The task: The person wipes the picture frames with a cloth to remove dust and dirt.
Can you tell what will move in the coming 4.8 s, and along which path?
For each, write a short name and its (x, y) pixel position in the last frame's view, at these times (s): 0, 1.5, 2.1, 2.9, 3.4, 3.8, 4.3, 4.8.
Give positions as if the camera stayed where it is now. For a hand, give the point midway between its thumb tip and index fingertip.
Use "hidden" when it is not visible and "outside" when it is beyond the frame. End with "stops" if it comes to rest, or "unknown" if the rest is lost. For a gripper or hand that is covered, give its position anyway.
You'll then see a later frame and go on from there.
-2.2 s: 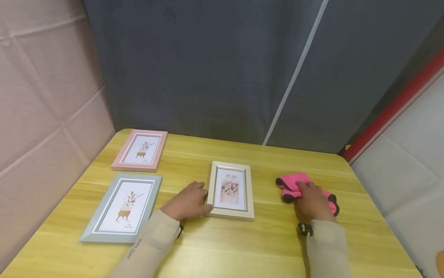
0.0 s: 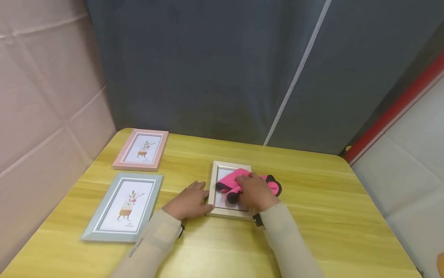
pink cloth with black trim: (246, 185) (245, 183) (243, 203) (245, 181) (263, 170) (257, 182) (236, 184) (264, 185)
cream picture frame: (231, 190) (231, 190) (231, 190) (231, 190) (233, 190) (243, 199) stops
left hand: (211, 201) (211, 201) (212, 201) (211, 202) (213, 205) (221, 212) stops
right hand: (237, 190) (237, 192) (243, 211) (240, 186) (259, 171) (255, 184) (230, 191) (260, 183)

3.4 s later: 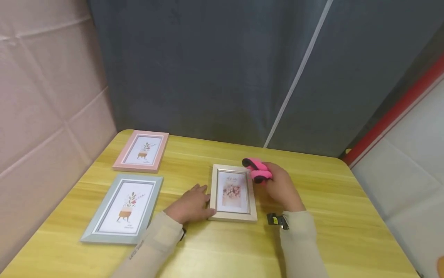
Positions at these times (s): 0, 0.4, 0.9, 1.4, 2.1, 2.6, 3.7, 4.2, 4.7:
pink cloth with black trim: (262, 172) (256, 184) (235, 186) (263, 187) (237, 187) (256, 186) (236, 215) (235, 193) (235, 193)
cream picture frame: (232, 192) (242, 201) stops
left hand: (213, 207) (220, 214) (222, 213) (221, 215) (221, 217) unknown
right hand: (258, 173) (254, 186) (230, 193) (259, 186) (231, 194) (251, 188) (226, 224) (225, 201) (227, 201)

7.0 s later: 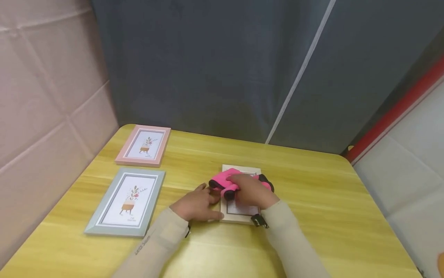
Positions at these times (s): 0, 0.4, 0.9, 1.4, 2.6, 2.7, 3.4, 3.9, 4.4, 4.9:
pink cloth with black trim: (237, 183) (242, 211) (242, 215) (260, 213) (244, 213) (241, 213) (263, 206) (307, 186) (307, 190) (306, 191)
left hand: (222, 208) (215, 200) (222, 195) (222, 195) (223, 195) (222, 195) (222, 195) (222, 195) (221, 195) (228, 205)
right hand: (230, 189) (235, 216) (233, 219) (251, 223) (237, 217) (234, 218) (257, 210) (301, 182) (298, 189) (298, 190)

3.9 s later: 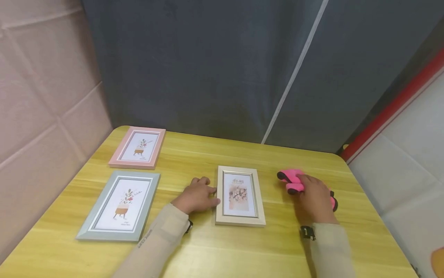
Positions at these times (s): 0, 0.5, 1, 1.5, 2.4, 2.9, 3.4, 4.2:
cream picture frame: (239, 195) (239, 195) (239, 195) (239, 186) (250, 160) stops
light blue picture frame: (123, 205) (123, 205) (123, 205) (123, 205) (123, 205) (123, 206) (128, 207) (220, 222)
left hand: (217, 196) (217, 197) (224, 206) (224, 202) (220, 164) (118, 179) (111, 184) (202, 192)
right hand: (297, 183) (294, 190) (294, 190) (293, 191) (290, 192) (293, 191) (288, 195) (294, 191)

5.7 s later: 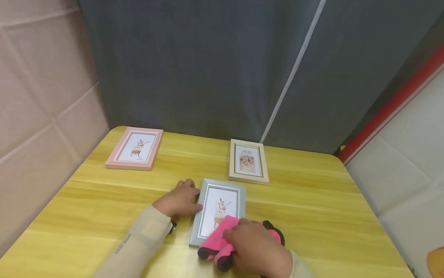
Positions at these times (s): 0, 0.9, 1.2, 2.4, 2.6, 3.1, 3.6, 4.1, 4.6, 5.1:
pink cloth with black trim: (236, 242) (240, 209) (236, 241) (231, 231) (234, 216) (237, 207) (235, 225) (237, 199) (232, 228) (234, 198)
right hand: (230, 255) (233, 219) (232, 247) (229, 239) (231, 226) (229, 211) (230, 232) (231, 203) (232, 234) (228, 202)

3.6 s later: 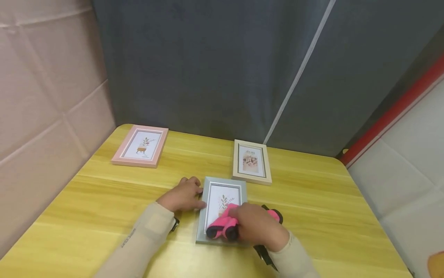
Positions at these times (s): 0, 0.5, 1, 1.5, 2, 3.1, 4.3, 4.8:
pink cloth with black trim: (239, 223) (240, 198) (236, 225) (237, 197) (239, 217) (251, 188) (233, 196) (240, 194)
left hand: (203, 199) (204, 199) (203, 200) (203, 200) (203, 200) (207, 204) (207, 212) (206, 210)
right hand: (234, 230) (234, 202) (235, 231) (232, 201) (237, 224) (247, 189) (225, 202) (231, 204)

